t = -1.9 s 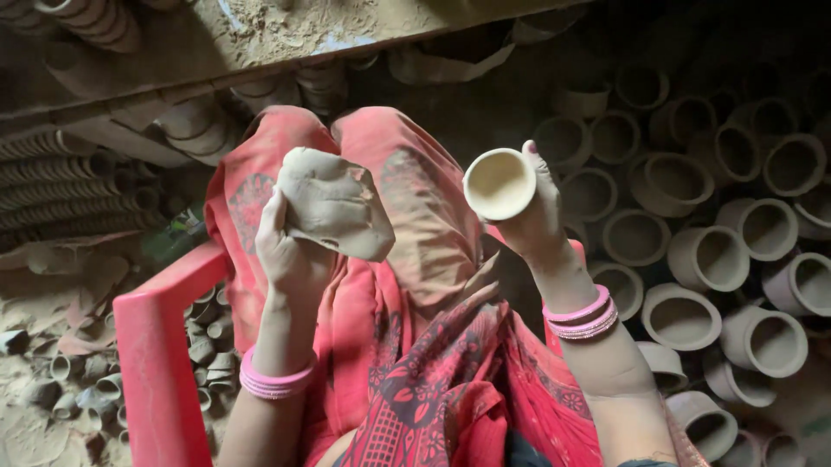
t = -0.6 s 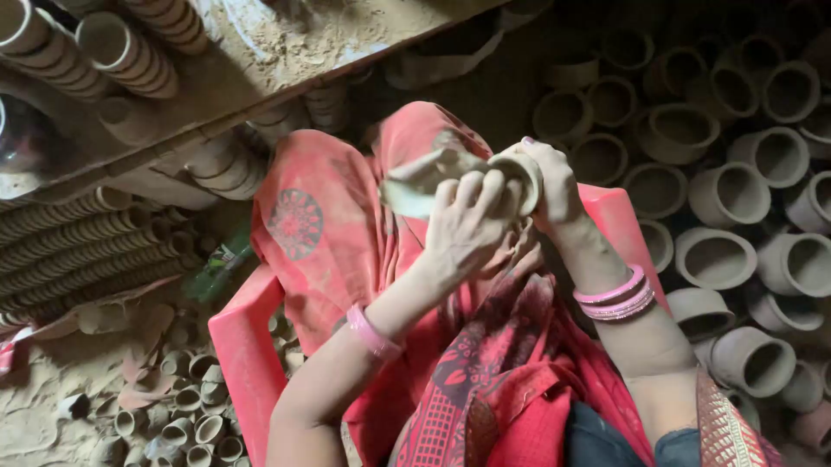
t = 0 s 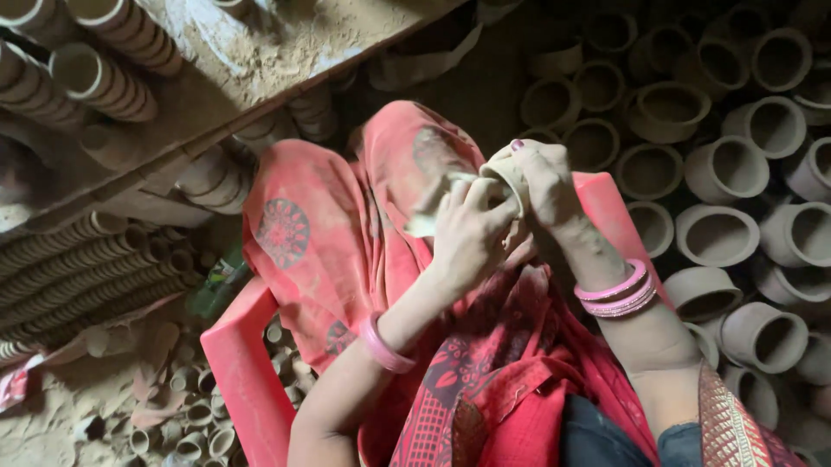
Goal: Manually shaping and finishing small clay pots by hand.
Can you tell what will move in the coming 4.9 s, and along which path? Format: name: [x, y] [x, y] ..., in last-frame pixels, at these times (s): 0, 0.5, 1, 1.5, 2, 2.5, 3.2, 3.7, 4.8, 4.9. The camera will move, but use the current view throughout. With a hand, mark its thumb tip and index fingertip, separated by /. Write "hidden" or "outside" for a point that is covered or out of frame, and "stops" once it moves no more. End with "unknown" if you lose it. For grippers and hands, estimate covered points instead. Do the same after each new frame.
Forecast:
clay-stained wiping cloth: [434, 208] [276, 150] [330, 194] [337, 169] [361, 181] [353, 175] [323, 184] [353, 167] [374, 166] [348, 239]
small ribbed clay cup: [508, 183] [524, 173] [438, 139] [397, 151] [393, 155] [398, 172] [403, 168] [377, 209] [395, 207] [395, 205]
left hand: [507, 211]/[512, 174] [273, 162]/[257, 120] [312, 188]/[309, 146] [304, 176]/[307, 148] [322, 171]/[346, 144] [318, 175]/[339, 145] [359, 197]/[334, 149] [331, 189]/[357, 155] [356, 196]/[382, 149] [378, 191]/[382, 141]
right hand: [529, 141]/[494, 162] [531, 123]/[484, 165] [489, 106]/[428, 97] [430, 140]/[391, 139] [411, 168]/[398, 150] [413, 201]/[404, 181] [418, 191]/[401, 167] [397, 221]/[383, 198] [407, 240]/[398, 222] [405, 232]/[391, 201]

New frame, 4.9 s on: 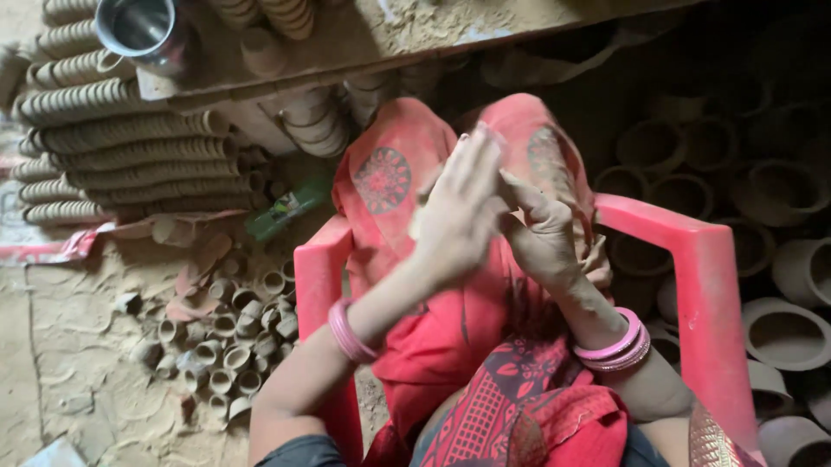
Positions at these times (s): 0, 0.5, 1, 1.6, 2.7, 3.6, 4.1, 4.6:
clay-stained wiping cloth: [423, 208] [424, 166] [402, 146] [387, 139] [343, 94] [338, 77] [337, 76] [323, 88]
small ribbed clay cup: [483, 188] [489, 182] [450, 5] outside hidden hidden hidden hidden
left hand: [472, 169]/[483, 125] [406, 143]/[429, 117] [370, 119]/[399, 111] [355, 116]/[386, 102] [318, 96]/[342, 76] [334, 96]/[342, 68] [335, 98]/[341, 68] [321, 104]/[327, 73]
right hand: [480, 217]/[480, 183] [494, 227]/[486, 213] [454, 29]/[447, 16] outside unknown

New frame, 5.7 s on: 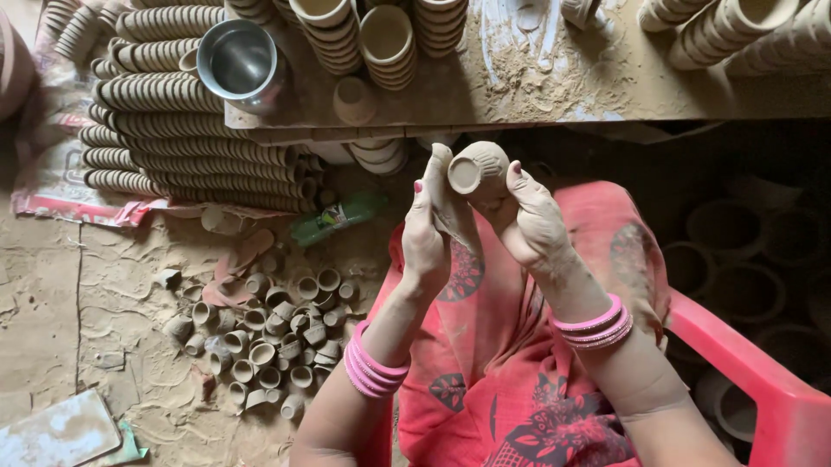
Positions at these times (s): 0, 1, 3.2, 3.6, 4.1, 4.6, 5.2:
clay-stained wiping cloth: [451, 208] [449, 196] [481, 177] [441, 187] [460, 197] [454, 190] [462, 145]
small patterned clay cup: [478, 171] [497, 176] [453, 64] stops
small patterned clay cup: [580, 10] hidden hidden [527, 116] [507, 152] [506, 160] [468, 191]
left hand: [415, 181]/[441, 150] [409, 172]/[448, 150] [454, 168]/[490, 172] [404, 170]/[441, 157] [417, 165]/[464, 159] [408, 161]/[459, 154] [413, 151]/[467, 129]
right hand: [519, 162]/[483, 155] [530, 166]/[501, 154] outside [561, 136]/[562, 97] [546, 168]/[530, 139] [532, 176]/[518, 145] [458, 226]/[506, 159]

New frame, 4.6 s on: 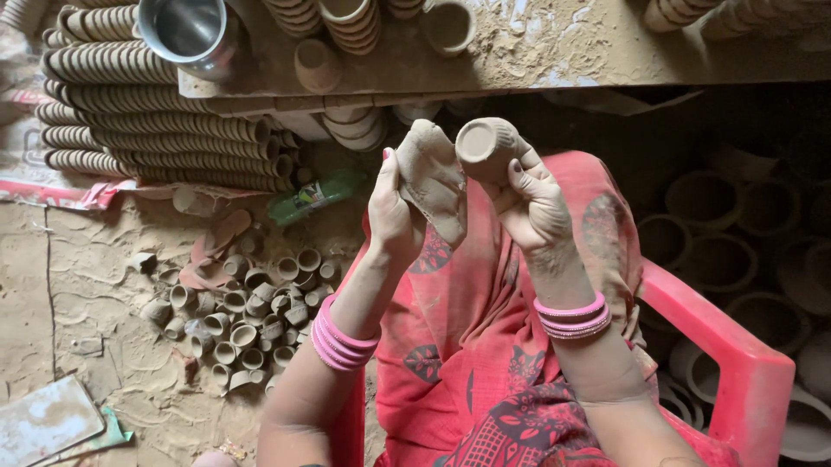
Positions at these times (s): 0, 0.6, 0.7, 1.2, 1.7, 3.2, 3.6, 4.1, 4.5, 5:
clay-stained wiping cloth: [434, 179] [439, 130] [445, 128] [419, 177] [404, 210] [487, 225] [486, 233] [529, 241] [514, 244] [483, 219]
small patterned clay cup: [488, 148] [446, 181] [449, 179] [494, 187] [481, 175] hidden hidden hidden hidden hidden
left hand: [385, 148]/[438, 141] [389, 138]/[444, 113] [395, 138]/[447, 116] [405, 208]/[418, 163] [524, 247]/[548, 203] [580, 225]/[593, 198] [606, 267]/[651, 231] [623, 276]/[665, 249] [607, 236]/[589, 182] [597, 293]/[642, 274]
right hand: [514, 164]/[499, 132] [436, 215]/[484, 144] [434, 214]/[485, 139] [483, 209]/[480, 169] [532, 236]/[510, 228] [576, 200]/[569, 204] [569, 145]/[577, 133] [640, 198]/[645, 192] [587, 169]/[589, 166] [571, 148]/[574, 150]

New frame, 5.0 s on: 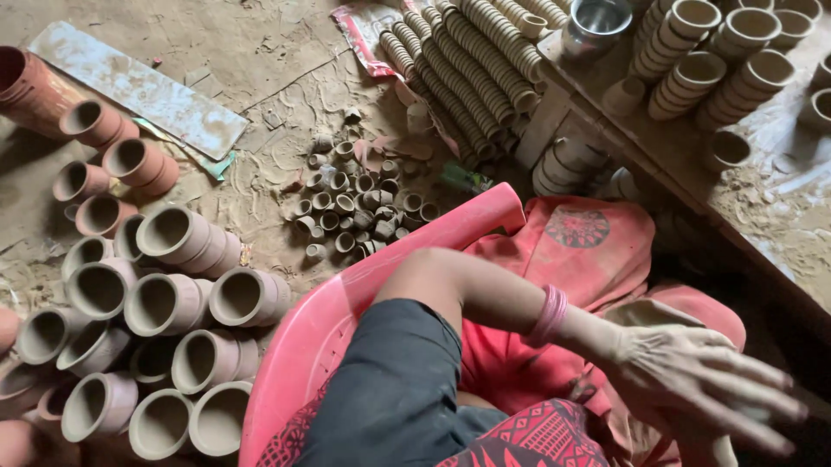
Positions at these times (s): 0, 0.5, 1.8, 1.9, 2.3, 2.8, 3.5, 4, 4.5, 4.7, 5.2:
clay-stained wiping cloth: [647, 315] [670, 334] [660, 311] [663, 308] [676, 314] [689, 320] [641, 302] [641, 308] [642, 313] [686, 289] [658, 320]
small patterned clay cup: hidden hidden [662, 357] [694, 379] [675, 369] [649, 356] [741, 365] [724, 364] [706, 343] [699, 350] hidden
left hand: [687, 448]/[751, 461] [755, 362]/[754, 325] [682, 430]/[748, 435] [682, 424]/[755, 426] [709, 320]/[733, 320] [699, 299]/[723, 302] [648, 265]/[663, 280] [707, 307]/[730, 286] [661, 281]/[678, 273] [676, 290]/[695, 276] [718, 407]/[765, 360]
right hand: [708, 372]/[708, 377] [726, 394]/[714, 394] [678, 377]/[683, 358] [717, 410]/[736, 393] [685, 341]/[688, 331] [676, 343]/[665, 336] [730, 350]/[722, 343] [750, 357]/[722, 337] [754, 356]/[725, 319] [734, 346]/[716, 327] [712, 342]/[691, 331]

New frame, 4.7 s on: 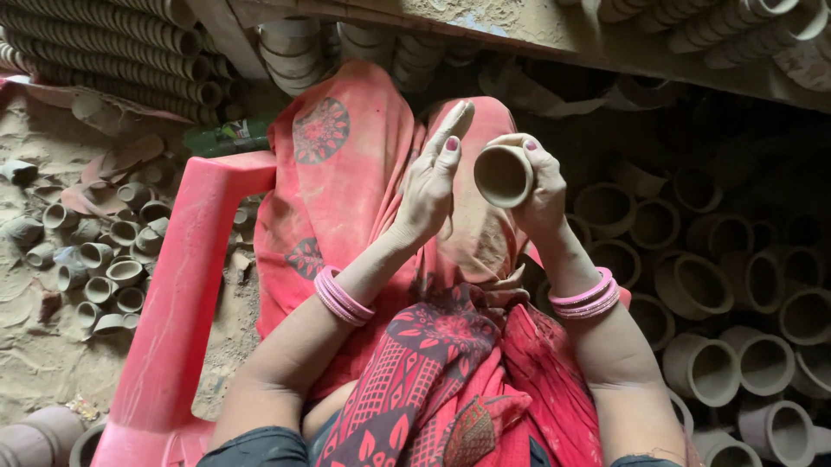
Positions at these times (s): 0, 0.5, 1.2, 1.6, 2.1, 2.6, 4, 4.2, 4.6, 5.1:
clay-stained wiping cloth: [460, 130] [458, 176] [471, 160] [497, 236] [495, 207] [492, 180] [475, 251] [496, 234] [473, 276] hidden
small patterned clay cup: [504, 175] hidden hidden [532, 183] [535, 179] [522, 198] [525, 183] [512, 183] [489, 201] [474, 195]
left hand: [451, 140]/[460, 108] [540, 216]/[548, 152] [506, 202]/[520, 164] [528, 198]/[533, 187] [533, 222]/[542, 217] [499, 221]/[526, 209] [504, 223]/[516, 224] [488, 214]/[506, 209] [487, 232]/[501, 234] [469, 237]/[493, 230]
right hand: [523, 152]/[503, 144] [508, 161]/[493, 156] [487, 192]/[507, 164] [547, 164]/[528, 155] [544, 161]/[526, 156] [538, 168]/[512, 176] [553, 174]/[526, 165] [535, 178]/[518, 166] [474, 180]/[471, 170] [493, 176]/[467, 193]

